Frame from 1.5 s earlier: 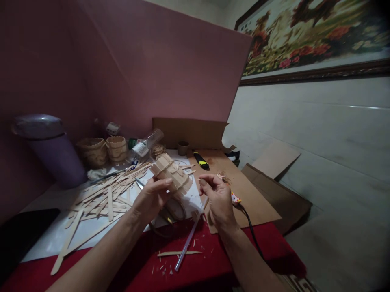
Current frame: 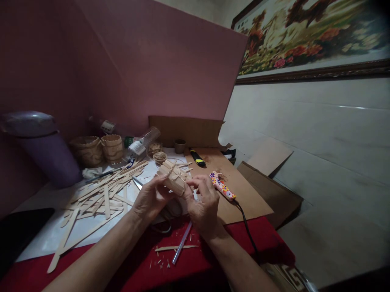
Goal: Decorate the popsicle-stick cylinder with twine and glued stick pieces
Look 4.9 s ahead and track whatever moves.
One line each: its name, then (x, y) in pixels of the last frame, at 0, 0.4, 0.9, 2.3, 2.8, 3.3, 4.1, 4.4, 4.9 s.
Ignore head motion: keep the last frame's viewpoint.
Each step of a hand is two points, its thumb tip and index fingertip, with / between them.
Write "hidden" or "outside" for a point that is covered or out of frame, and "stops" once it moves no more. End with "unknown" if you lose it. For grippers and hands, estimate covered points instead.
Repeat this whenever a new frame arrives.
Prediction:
left hand: (169, 175)/(172, 169) (171, 178)/(173, 168) (173, 179)/(172, 178) (174, 179)/(174, 178) (173, 176)/(173, 167) (175, 177)/(172, 166) (173, 176)/(173, 168) (174, 178)/(175, 173) (175, 178)/(175, 172)

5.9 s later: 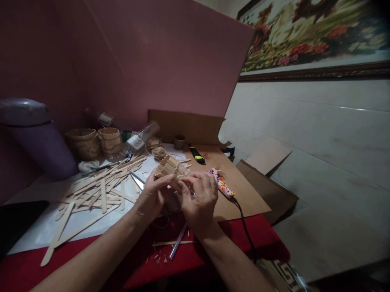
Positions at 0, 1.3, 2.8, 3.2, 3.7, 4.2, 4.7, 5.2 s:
popsicle-stick cylinder with twine bands: (172, 173) (178, 178) stops
left hand: (175, 174)/(174, 163) (181, 177)/(174, 166) (178, 183)/(177, 167) (183, 182)/(176, 167) (182, 179)/(177, 166) (182, 179)/(177, 167) (182, 179)/(176, 165) (179, 179)/(178, 166)
right hand: (183, 180)/(181, 182) (183, 177)/(186, 170) (183, 176)/(185, 172) (185, 175)/(186, 172) (185, 175)/(186, 172) (184, 177)/(185, 172) (184, 177)/(185, 171) (194, 173)/(186, 172)

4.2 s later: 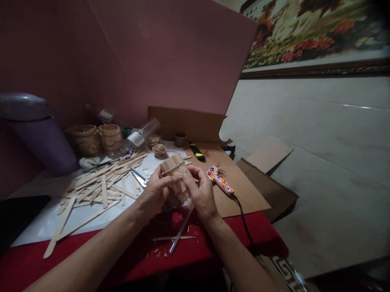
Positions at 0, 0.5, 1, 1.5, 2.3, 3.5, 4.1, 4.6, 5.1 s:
right hand: (184, 173)/(185, 169) (184, 173)/(185, 167) (194, 169)/(186, 169) (195, 169)/(186, 169) (190, 174)/(189, 169) (183, 176)/(187, 168) (187, 174)/(188, 168) (186, 180)/(183, 177) (182, 180)/(181, 181)

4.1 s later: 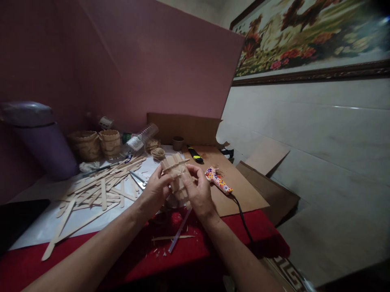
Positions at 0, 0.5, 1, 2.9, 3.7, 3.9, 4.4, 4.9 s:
popsicle-stick cylinder with twine bands: (177, 176) (175, 173) (175, 173) hidden (124, 159) (128, 159) (131, 161) (135, 162)
right hand: (184, 172)/(185, 168) (183, 178)/(180, 175) (179, 178)/(179, 179) (181, 156)/(182, 153) (182, 165)/(182, 159) (187, 161)/(194, 144) (185, 165)/(183, 167) (181, 173)/(180, 175)

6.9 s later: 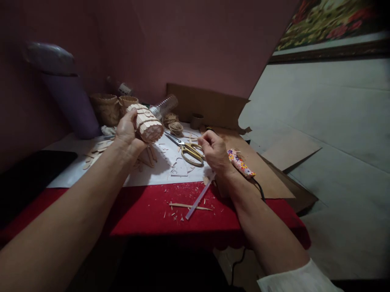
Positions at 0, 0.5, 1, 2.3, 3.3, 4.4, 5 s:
popsicle-stick cylinder with twine bands: (146, 123) (163, 137) (172, 147) stops
left hand: (139, 108)/(143, 107) (167, 123)/(168, 126) (177, 129)/(170, 128) (181, 137)/(180, 137) (195, 139)/(198, 146) (180, 117)/(175, 134) (174, 124)/(180, 120)
right hand: (199, 139)/(202, 145) (203, 130)/(208, 142) (204, 130)/(205, 140) (191, 144)/(179, 140) (185, 152)/(181, 149) (242, 125)/(246, 117) (194, 151)/(192, 153)

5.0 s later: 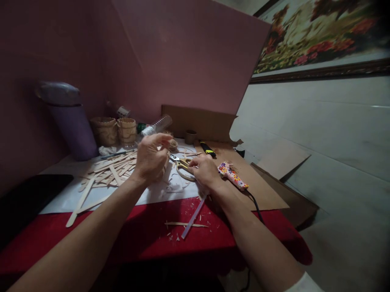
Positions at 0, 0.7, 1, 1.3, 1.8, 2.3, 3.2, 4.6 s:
popsicle-stick cylinder with twine bands: (163, 165) (158, 165) (158, 163) (161, 161) (176, 155) (181, 151) (178, 152) (189, 150)
left hand: (168, 143)/(174, 140) (166, 151)/(157, 154) (169, 156)/(158, 155) (169, 154)/(163, 156) (175, 146)/(183, 147) (180, 147)/(185, 143) (173, 143)/(182, 143) (178, 143)/(182, 144)
right hand: (189, 166)/(188, 168) (200, 151)/(197, 151) (191, 148)/(193, 152) (186, 154)/(188, 155) (190, 150)/(191, 155) (196, 146)/(197, 151) (194, 148)/(193, 153) (212, 145)/(210, 145)

